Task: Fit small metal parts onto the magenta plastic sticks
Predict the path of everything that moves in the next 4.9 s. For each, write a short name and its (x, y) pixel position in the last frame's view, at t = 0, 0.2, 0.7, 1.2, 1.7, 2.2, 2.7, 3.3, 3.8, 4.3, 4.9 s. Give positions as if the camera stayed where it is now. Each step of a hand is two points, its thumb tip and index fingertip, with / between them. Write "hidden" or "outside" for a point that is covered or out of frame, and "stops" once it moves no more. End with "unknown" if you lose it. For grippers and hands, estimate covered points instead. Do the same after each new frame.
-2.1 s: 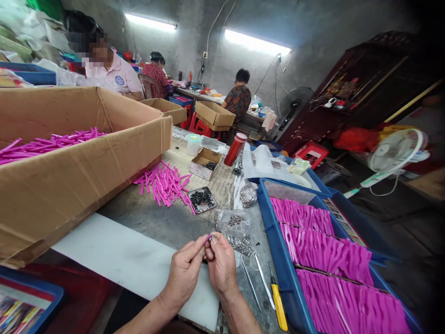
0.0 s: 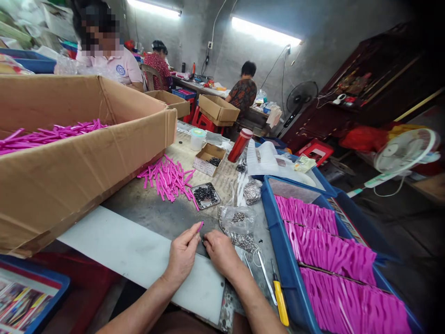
magenta plastic stick: (200, 226) (201, 227) (201, 227) (201, 227) (201, 227) (201, 229) (208, 234) stops
left hand: (199, 237)/(201, 223) (199, 237)/(201, 224) (199, 237)/(201, 224) (199, 236)/(202, 224) (199, 236)/(202, 224) (199, 239)/(203, 225) (205, 244)/(211, 231) (207, 245)/(212, 233) stops
right hand: (207, 241)/(202, 246) (208, 239)/(203, 244) (211, 239)/(206, 243) (212, 236)/(207, 238) (212, 237)/(207, 240) (212, 236)/(208, 239) (214, 232)/(215, 235) (216, 234)/(215, 238) stops

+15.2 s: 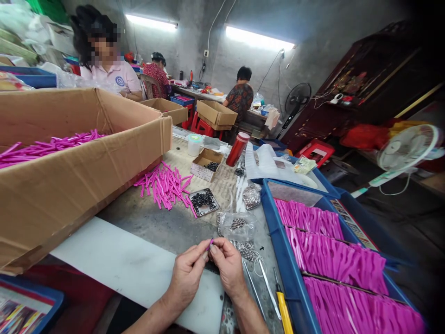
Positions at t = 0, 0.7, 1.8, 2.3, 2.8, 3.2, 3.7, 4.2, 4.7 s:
right hand: (211, 247)/(209, 247) (212, 248)/(210, 249) (213, 250)/(210, 251) (212, 247)/(212, 248) (213, 247)/(213, 248) (213, 249)/(214, 250) (214, 248)/(211, 251) (216, 249)/(212, 257) (214, 249)/(212, 252)

